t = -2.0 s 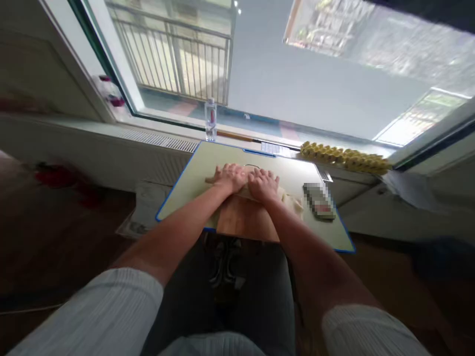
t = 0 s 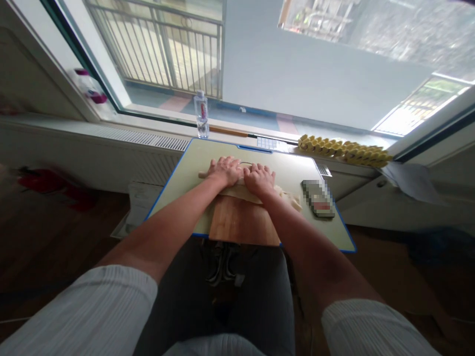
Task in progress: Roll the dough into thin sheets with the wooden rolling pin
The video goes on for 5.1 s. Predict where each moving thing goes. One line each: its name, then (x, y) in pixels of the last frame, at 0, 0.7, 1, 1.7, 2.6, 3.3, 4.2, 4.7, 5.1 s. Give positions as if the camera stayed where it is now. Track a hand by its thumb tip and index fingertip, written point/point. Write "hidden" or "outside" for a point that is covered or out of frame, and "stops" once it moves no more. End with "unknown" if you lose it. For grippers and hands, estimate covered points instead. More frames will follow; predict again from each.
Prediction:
wooden rolling pin: (233, 179) (234, 174) (233, 178) (232, 188) (237, 172) (234, 182) (235, 184) (245, 183) (241, 184)
pale dough sheet: (245, 194) (245, 191) (244, 191) (245, 191) (244, 192) (244, 194) (257, 191) (252, 189) (246, 191)
left hand: (241, 167)/(239, 161) (241, 159)/(240, 154) (240, 167)/(238, 163) (238, 185)/(236, 175) (242, 151)/(239, 150) (233, 186)/(235, 181) (231, 193)/(228, 187) (239, 193)/(239, 188) (238, 174)/(236, 171)
right hand: (247, 168)/(250, 167) (247, 162)/(252, 159) (248, 172)/(251, 168) (244, 188)/(253, 179) (248, 150)/(253, 153) (248, 173)/(244, 174) (285, 200)/(284, 191) (260, 176)/(257, 174) (250, 177)/(252, 167)

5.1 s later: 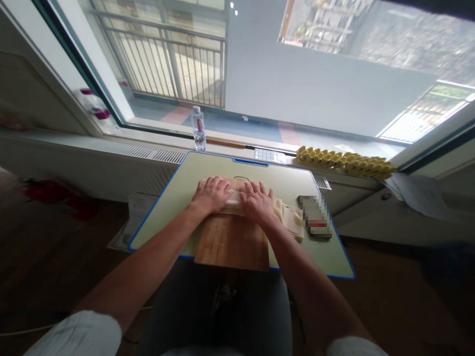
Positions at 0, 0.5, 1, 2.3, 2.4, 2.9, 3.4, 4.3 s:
left hand: (231, 190)/(230, 186) (233, 189)/(233, 179) (233, 191)/(234, 180) (231, 194)/(232, 183) (230, 198)/(231, 187) (234, 185)/(234, 176) (233, 188)/(233, 178) (234, 182)/(233, 174)
right hand: (243, 193)/(246, 181) (243, 194)/(247, 182) (242, 196)/(248, 185) (245, 198)/(250, 186) (245, 202)/(251, 191) (243, 188)/(250, 179) (245, 192)/(252, 180) (242, 184)/(251, 176)

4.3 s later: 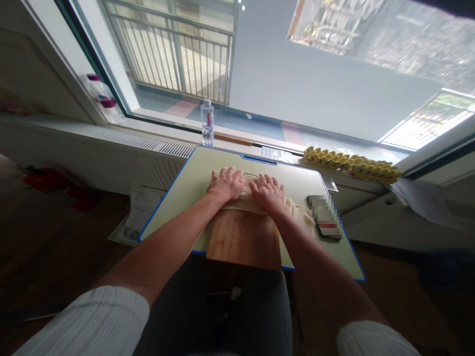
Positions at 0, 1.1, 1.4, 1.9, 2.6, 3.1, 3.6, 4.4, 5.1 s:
wooden rolling pin: (245, 193) (245, 198) (244, 197) (246, 188) (246, 194) (245, 204) (245, 188) (244, 196) (243, 187)
left hand: (244, 179)/(242, 171) (241, 191)/(239, 182) (242, 186)/(240, 178) (244, 168)/(241, 162) (244, 180)/(242, 172) (246, 203)/(242, 189) (249, 171)/(245, 166) (247, 186)/(245, 176) (234, 182)/(228, 173)
right hand: (252, 182)/(260, 174) (256, 195)/(262, 186) (255, 189)/(261, 181) (252, 170)/(260, 166) (254, 184)/(260, 176) (255, 203)/(262, 192) (252, 172)/(259, 167) (256, 187)/(264, 179) (274, 194)/(277, 186)

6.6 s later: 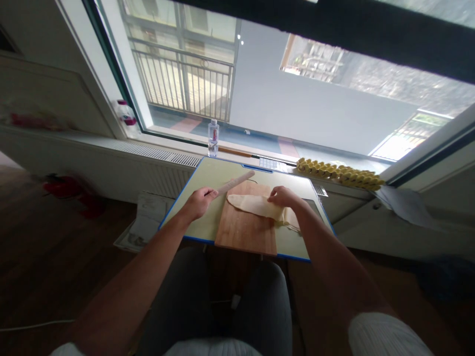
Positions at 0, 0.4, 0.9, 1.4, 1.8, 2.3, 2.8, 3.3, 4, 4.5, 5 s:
wooden rolling pin: (230, 184) (244, 201) (244, 200) (243, 195) (245, 201) (243, 204) (244, 195) (241, 205) (242, 195) (242, 195) (239, 204)
pale dough sheet: (254, 205) (255, 209) (250, 207) (251, 208) (248, 206) (246, 202) (250, 207) (246, 201) (249, 207) (249, 207) (244, 200)
left hand: (218, 192)/(217, 197) (235, 202)/(232, 206) (238, 194)/(238, 191) (239, 181)/(240, 177) (239, 194)/(239, 185) (236, 196)/(235, 187) (240, 178)/(237, 172) (234, 197)/(233, 187) (239, 181)/(237, 175) (239, 183)/(237, 177) (234, 198)/(232, 188)
right hand: (267, 201)/(269, 199) (262, 187)/(259, 188) (252, 191)/(255, 184) (252, 182)/(257, 177) (254, 197)/(262, 190) (254, 200)/(255, 199) (252, 184)/(260, 177) (251, 203)/(260, 195) (252, 186)/(258, 181) (251, 188)/(258, 183) (249, 202)/(258, 195)

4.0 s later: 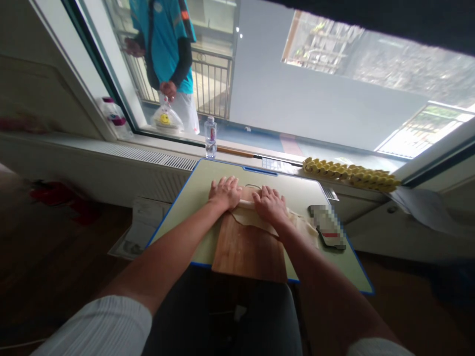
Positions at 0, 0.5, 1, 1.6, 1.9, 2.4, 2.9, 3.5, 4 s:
wooden rolling pin: (245, 203) (245, 204) (242, 216) (243, 203) (245, 199) (242, 209) (240, 221) (243, 201) (244, 198)
left hand: (241, 188)/(239, 180) (241, 190)/(238, 182) (235, 209)/(232, 196) (239, 191)/(238, 181) (242, 184)/(240, 175) (237, 200)/(235, 189) (232, 213)/(230, 197) (239, 187)/(237, 179) (240, 184)/(238, 177)
right hand: (255, 193)/(262, 187) (255, 196)/(263, 188) (253, 215)/(263, 204) (253, 195)/(260, 189) (253, 187)/(262, 183) (251, 205)/(263, 196) (250, 219)/(262, 206) (253, 194)/(260, 186) (253, 189)/(262, 182)

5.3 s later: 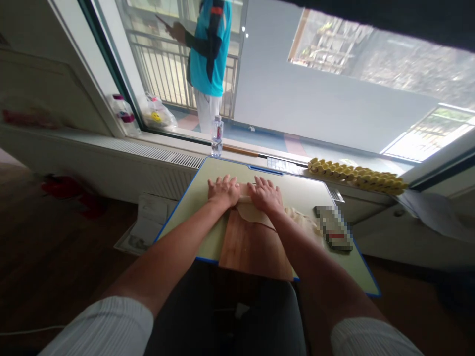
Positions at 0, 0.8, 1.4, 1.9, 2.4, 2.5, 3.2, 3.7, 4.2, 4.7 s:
wooden rolling pin: (244, 199) (244, 205) (250, 211) (254, 197) (253, 195) (254, 196) (254, 210) (251, 196) (251, 197) (253, 215)
left hand: (238, 184)/(237, 179) (239, 196)/(237, 186) (242, 201)/(243, 191) (250, 184)/(249, 176) (251, 181)/(248, 177) (251, 183)/(248, 178) (248, 200)/(241, 189) (251, 180)/(245, 176) (252, 181)/(246, 176) (248, 210)/(246, 196)

